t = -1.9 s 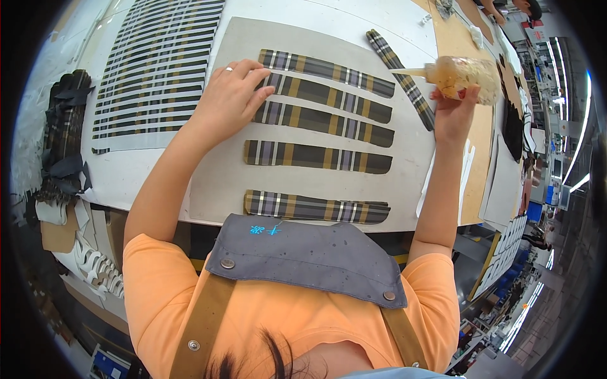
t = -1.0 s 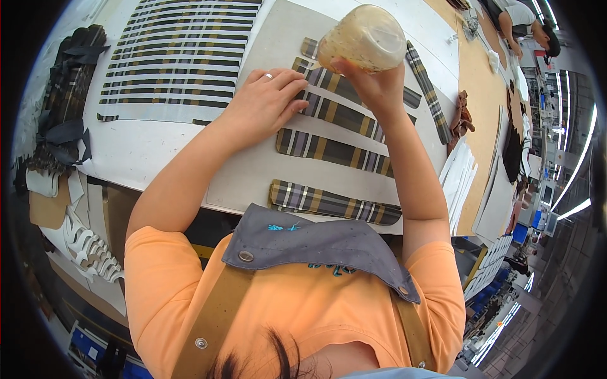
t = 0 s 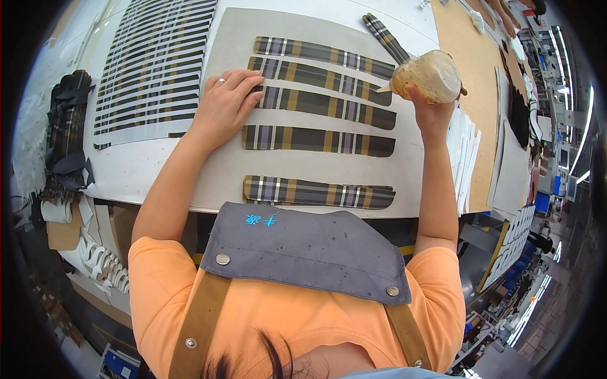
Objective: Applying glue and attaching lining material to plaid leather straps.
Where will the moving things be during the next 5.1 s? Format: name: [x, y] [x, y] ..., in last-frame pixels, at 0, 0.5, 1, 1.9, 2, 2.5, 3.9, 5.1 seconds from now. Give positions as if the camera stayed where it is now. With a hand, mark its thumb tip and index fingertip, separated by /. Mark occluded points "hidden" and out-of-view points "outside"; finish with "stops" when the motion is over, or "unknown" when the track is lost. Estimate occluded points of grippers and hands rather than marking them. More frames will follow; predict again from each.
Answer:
translucent glue squeeze bottle: [427, 78] [431, 74] [334, 42] [413, 77] [423, 81] [422, 56] [401, 84] [339, 73]
left hand: [256, 94]/[259, 81] [256, 95]/[259, 80] [260, 96]/[262, 80] [256, 95]/[259, 80] [256, 95]/[259, 81] [259, 106]/[261, 89] [255, 126]/[259, 110] [257, 126]/[260, 111]
right hand: [401, 86]/[425, 66] [415, 76]/[429, 60] [304, 68]/[320, 37] [387, 89]/[407, 67] [399, 90]/[419, 69] [443, 66]/[414, 45] [370, 105]/[390, 74] [310, 110]/[326, 71]

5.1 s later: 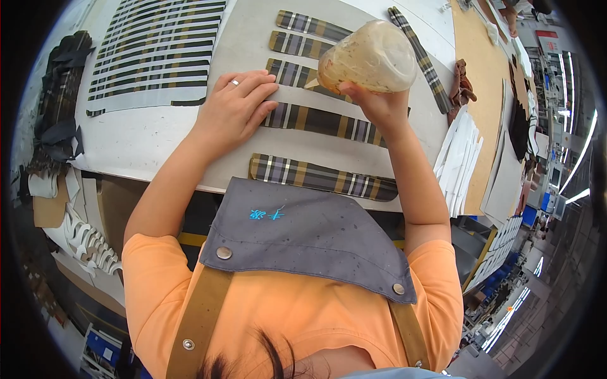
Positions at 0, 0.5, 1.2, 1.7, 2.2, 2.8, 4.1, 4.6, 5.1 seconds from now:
translucent glue squeeze bottle: [367, 59] [419, 88] [503, 104] [333, 71] [333, 77] [418, 125] [355, 105] [412, 133] [447, 145]
left hand: [268, 102]/[273, 87] [266, 101]/[271, 86] [256, 97]/[265, 81] [256, 148]/[260, 130] [263, 150]/[266, 128] [256, 149]/[259, 125] [259, 151]/[264, 126] [253, 148]/[257, 126] [249, 146]/[252, 124]
right hand: [333, 91]/[352, 55] [382, 106]/[402, 77] [516, 116]/[497, 82] [338, 69]/[345, 38] [312, 102]/[327, 66] [385, 130]/[411, 98] [324, 133]/[345, 84] [377, 145]/[406, 102] [436, 148]/[457, 121]

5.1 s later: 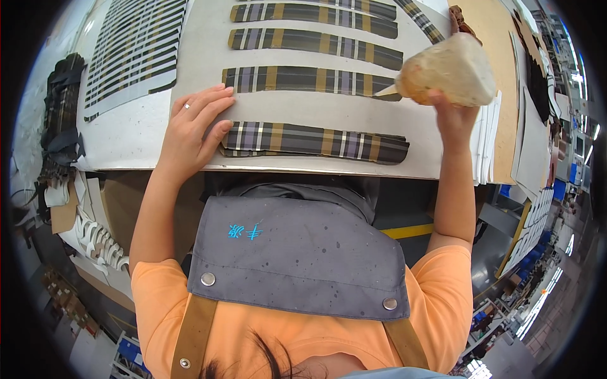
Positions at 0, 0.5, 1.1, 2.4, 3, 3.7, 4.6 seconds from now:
translucent glue squeeze bottle: [446, 74] [514, 154] [503, 152] stops
white lining strip: hidden hidden [446, 113] [303, 88] [297, 95] [311, 97] [314, 97]
left hand: [226, 121]/[229, 99] [198, 63]/[213, 47] [301, 37]/[318, 26] [253, 78]/[257, 73] [249, 89]/[245, 80] [292, 126]/[302, 95] [294, 130]/[304, 99]
right hand: [440, 91]/[460, 60] [512, 140]/[521, 141] [453, 80]/[461, 91] [344, 85]/[349, 80] [332, 89]/[344, 89] [331, 90]/[343, 88] [406, 99]/[411, 94]

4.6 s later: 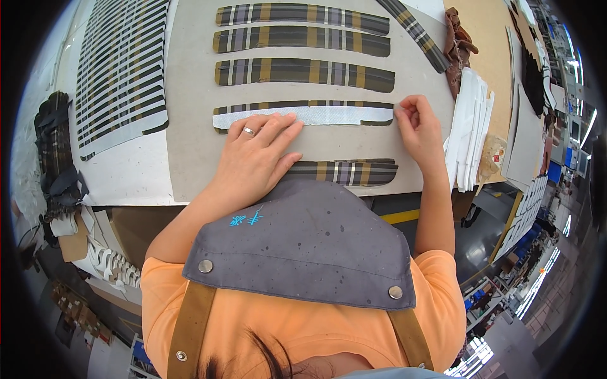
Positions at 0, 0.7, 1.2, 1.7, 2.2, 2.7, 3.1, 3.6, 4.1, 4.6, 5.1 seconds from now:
white lining strip: hidden hidden hidden hidden [446, 115] [437, 118] [430, 123] [302, 79] [296, 83] stops
left hand: [289, 156]/[296, 126] [244, 153]/[244, 130] [244, 155]/[243, 132] [231, 147]/[231, 129] [280, 109]/[285, 93] [301, 115]/[309, 102] [313, 120]/[323, 98] [265, 65]/[270, 59] [235, 76]/[235, 66] [237, 79]/[236, 69] [238, 83]/[242, 68]
right hand: [397, 113]/[402, 107] [305, 143]/[278, 126] [305, 144]/[277, 123] [388, 133]/[378, 119] [448, 121]/[455, 123] [440, 122]/[449, 119] [436, 122]/[439, 117] [358, 85]/[351, 77] [328, 76]/[338, 78] stops

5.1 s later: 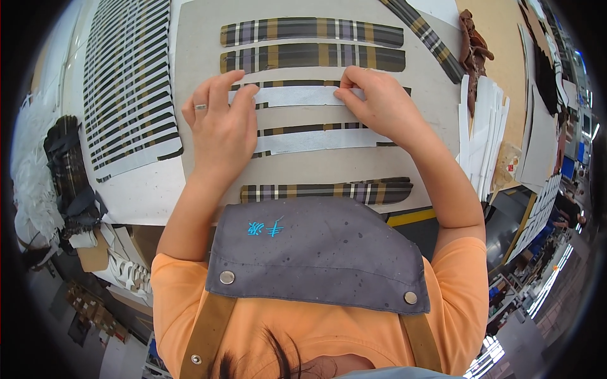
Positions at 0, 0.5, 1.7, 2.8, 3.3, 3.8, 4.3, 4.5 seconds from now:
white lining strip: hidden hidden hidden [438, 118] [534, 216] [361, 75] [309, 44] [293, 63]
left hand: [249, 105]/[253, 89] [288, 132]/[296, 103] [260, 131]/[259, 103] [373, 144]/[387, 126] [417, 150]/[429, 133] [374, 86]/[369, 79] [290, 59]/[295, 55] [263, 38]/[274, 44]
right hand: [341, 92]/[349, 90] [392, 96]/[402, 91] [323, 124]/[304, 105] [438, 130]/[440, 132] [548, 217]/[550, 208] [366, 112]/[366, 106] [343, 78]/[345, 75] [331, 81]/[347, 64]

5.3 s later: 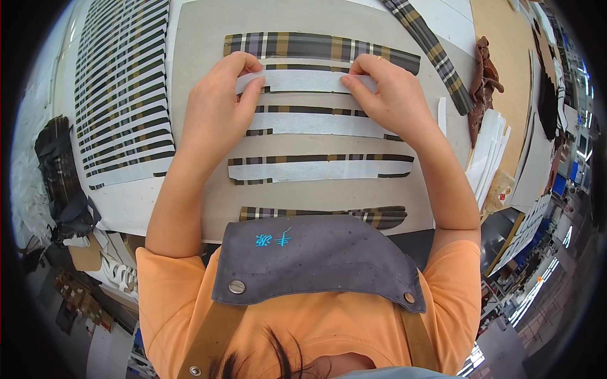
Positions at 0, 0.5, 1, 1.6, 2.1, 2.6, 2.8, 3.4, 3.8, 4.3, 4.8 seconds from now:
white lining strip: [442, 121] [442, 121] [442, 121] [442, 121] [442, 121] [442, 121] [448, 124] [463, 131] [342, 94] [373, 68] [311, 41]
left hand: [258, 80]/[254, 70] [257, 79]/[253, 68] [273, 91]/[275, 70] [300, 116]/[306, 87] unknown
right hand: [347, 80]/[358, 79] [342, 80]/[355, 81] [346, 78]/[354, 80] [404, 87]/[411, 77] [425, 91]/[430, 86] [358, 107]/[355, 90] [415, 111]/[421, 100] [460, 131]/[460, 124] [362, 93]/[369, 88] [394, 74]/[398, 60] [354, 49]/[363, 49]

